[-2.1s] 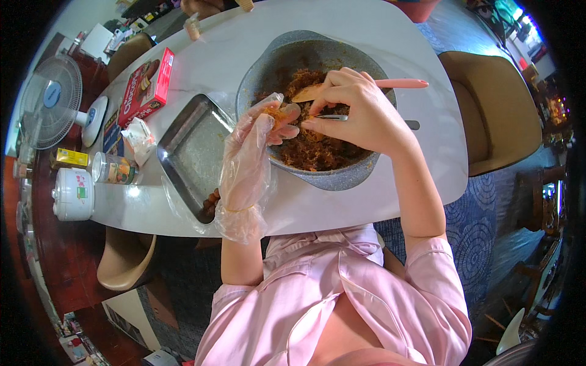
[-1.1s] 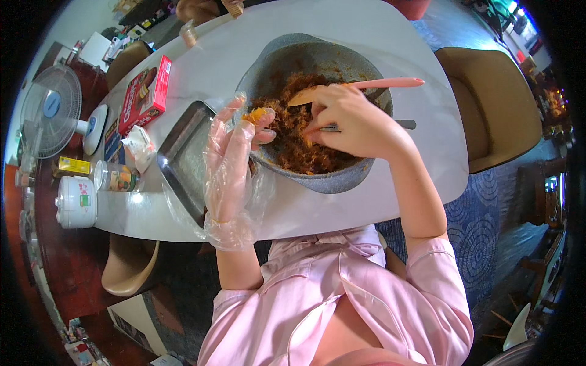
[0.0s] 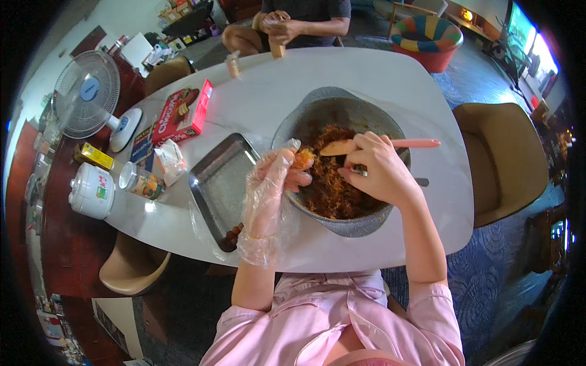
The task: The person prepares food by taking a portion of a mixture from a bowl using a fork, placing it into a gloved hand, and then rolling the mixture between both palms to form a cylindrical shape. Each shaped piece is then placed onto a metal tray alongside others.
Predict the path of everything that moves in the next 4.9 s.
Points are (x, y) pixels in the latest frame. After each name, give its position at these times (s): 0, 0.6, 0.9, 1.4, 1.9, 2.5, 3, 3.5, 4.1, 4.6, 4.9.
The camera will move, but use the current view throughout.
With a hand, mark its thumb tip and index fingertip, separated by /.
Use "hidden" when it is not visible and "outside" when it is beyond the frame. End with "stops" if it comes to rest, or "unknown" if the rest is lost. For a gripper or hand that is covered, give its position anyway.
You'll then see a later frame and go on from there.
small ball of orange-brown filling: (302, 160) (329, 168) (322, 165) (298, 160) (302, 155) (327, 166) (291, 164) (291, 161) (304, 156) hidden hidden
left hand: (287, 152)/(294, 149) (313, 160)/(323, 153) (319, 165)/(323, 158) (292, 161)/(293, 150) (293, 157)/(301, 144) (314, 160)/(329, 153) (277, 160)/(295, 153) (275, 160)/(291, 148) (284, 159)/(301, 147) (292, 147)/(351, 148) (284, 153)/(341, 140)
right hand: (357, 177)/(351, 169) (344, 169)/(344, 158) (348, 163)/(352, 154) (346, 192)/(350, 185) (339, 174)/(333, 148) (334, 182)/(326, 165) (346, 183)/(355, 175) (359, 192)/(361, 186) (362, 180)/(358, 174) (311, 137)/(308, 121) (299, 160)/(296, 125)

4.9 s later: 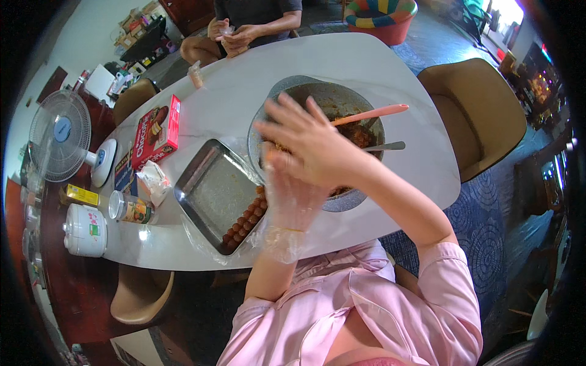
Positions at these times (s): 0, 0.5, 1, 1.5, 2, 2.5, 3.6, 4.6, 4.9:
small ball of orange-brown filling: hidden hidden hidden hidden (311, 145) (307, 144) (278, 155) (300, 156) (276, 153)
left hand: (260, 148)/(312, 124) (257, 148)/(305, 125) (270, 148)/(328, 133) (269, 152)/(324, 134) (249, 154)/(307, 136) (288, 149)/(297, 134) (259, 157)/(271, 146) (286, 157)/(295, 151) (261, 157)/(274, 147)
right hand: (275, 151)/(266, 119) (293, 144)/(286, 114) (301, 125)/(298, 99) (284, 146)/(278, 115) (321, 140)/(317, 125) (314, 159)/(306, 141) (332, 185)/(322, 173) (310, 155)/(311, 141) (327, 172)/(323, 166)

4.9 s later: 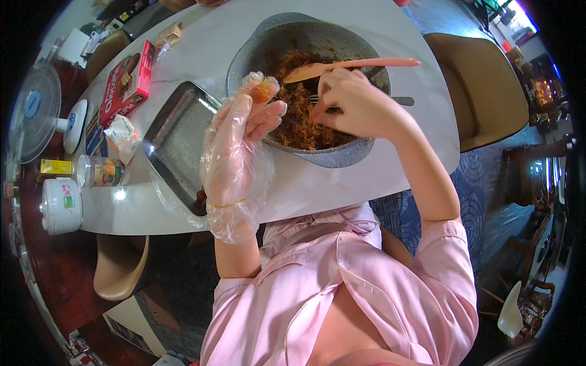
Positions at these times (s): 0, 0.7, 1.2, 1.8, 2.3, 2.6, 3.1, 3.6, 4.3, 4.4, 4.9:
small ball of orange-brown filling: (262, 92) (291, 90) (294, 77) hidden hidden hidden hidden hidden (315, 98) (314, 102) hidden
left hand: (242, 96)/(259, 85) (266, 100)/(283, 83) (282, 82)/(313, 76) (239, 92)/(305, 75) (235, 100)/(298, 79) (232, 104)/(300, 87) (241, 96)/(312, 81) (256, 95)/(336, 84) (232, 100)/(306, 89) (244, 97)/(310, 87) (184, 126)/(181, 114)
right hand: (321, 119)/(316, 112) (303, 105)/(292, 75) (284, 67)/(275, 51) (259, 93)/(254, 55) (262, 126)/(251, 81) (275, 108)/(265, 65) (285, 83)/(282, 44) (278, 85)/(270, 43) (340, 79)/(324, 62) (322, 110)/(308, 91) (336, 135)/(336, 118)

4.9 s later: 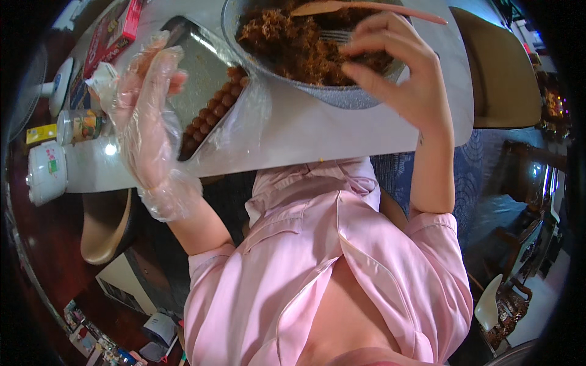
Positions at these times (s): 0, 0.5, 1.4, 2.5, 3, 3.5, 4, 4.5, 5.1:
metal fork: (357, 38) (357, 38) (357, 38) (365, 38) (357, 39) (360, 33) (380, 34) (376, 39) (376, 39)
clump of orange-brown filling: hidden hidden hidden hidden hidden (312, 40) (315, 29) (312, 18) (319, 25)
left hand: (161, 56)/(161, 45) (161, 79)/(157, 71) (190, 61)/(203, 58) (197, 51)/(202, 27) (228, 40)/(252, 12) (299, 47)/(284, 13) (314, 35)/(306, 22) (283, 14)/(289, 5) (319, 41)/(323, 19)
right hand: (350, 73)/(352, 53) (328, 167)/(334, 161) (386, 37)/(393, 34) (375, 31)/(370, 30) (371, 37)/(363, 36) (371, 35)/(364, 34) (392, 44)/(386, 39) (362, 36)/(363, 29) (343, 34)/(340, 19)

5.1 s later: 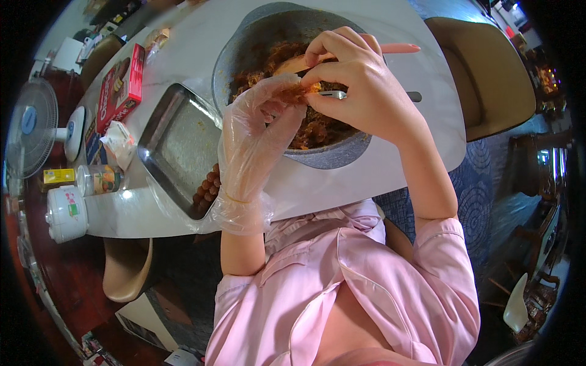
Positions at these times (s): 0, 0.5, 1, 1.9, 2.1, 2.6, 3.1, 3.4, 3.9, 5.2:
clump of orange-brown filling: (297, 91) (299, 100) (257, 94) (242, 94) (250, 93) (274, 85) (291, 93) (281, 83) (283, 73) (298, 71)
left hand: (299, 107)/(300, 83) (297, 108)/(300, 93) (255, 98)/(247, 76) (237, 103)/(236, 81) (246, 100)/(244, 80) (261, 89)/(280, 71) (282, 91)/(290, 72) (258, 87)/(283, 74) (256, 81)/(275, 67) (267, 77)/(292, 62)
right hand: (319, 96)/(314, 83) (321, 105)/(314, 94) (317, 119)/(318, 102) (315, 112)/(314, 96) (327, 114)/(322, 104) (300, 94)/(297, 78) (314, 88)/(285, 76) (308, 94)/(298, 78) (296, 92)/(296, 70) (304, 83)/(298, 63)

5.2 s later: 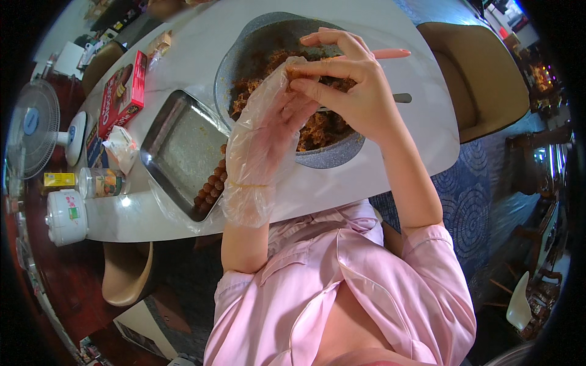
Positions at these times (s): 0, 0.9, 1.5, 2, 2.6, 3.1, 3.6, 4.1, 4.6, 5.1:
clump of orange-brown filling: (295, 78) (254, 84) (274, 90) (295, 76) (292, 83) hidden hidden hidden hidden hidden
left hand: (266, 84)/(289, 69) (239, 89)/(253, 76) (246, 93)/(264, 83) (225, 88)/(289, 74) (269, 82)/(285, 65) (264, 75)/(310, 64) (210, 92)/(288, 58) (223, 91)/(302, 68) (237, 97)/(314, 72) (211, 106)/(291, 73)
right hand: (300, 88)/(295, 70) (317, 122)/(321, 115) (301, 101)/(288, 78) (301, 85)/(305, 63) (296, 99)/(290, 71) (265, 82)/(267, 38) (264, 92)/(252, 55) (273, 70)/(268, 34) (257, 75)/(254, 33) (252, 120)/(235, 74)

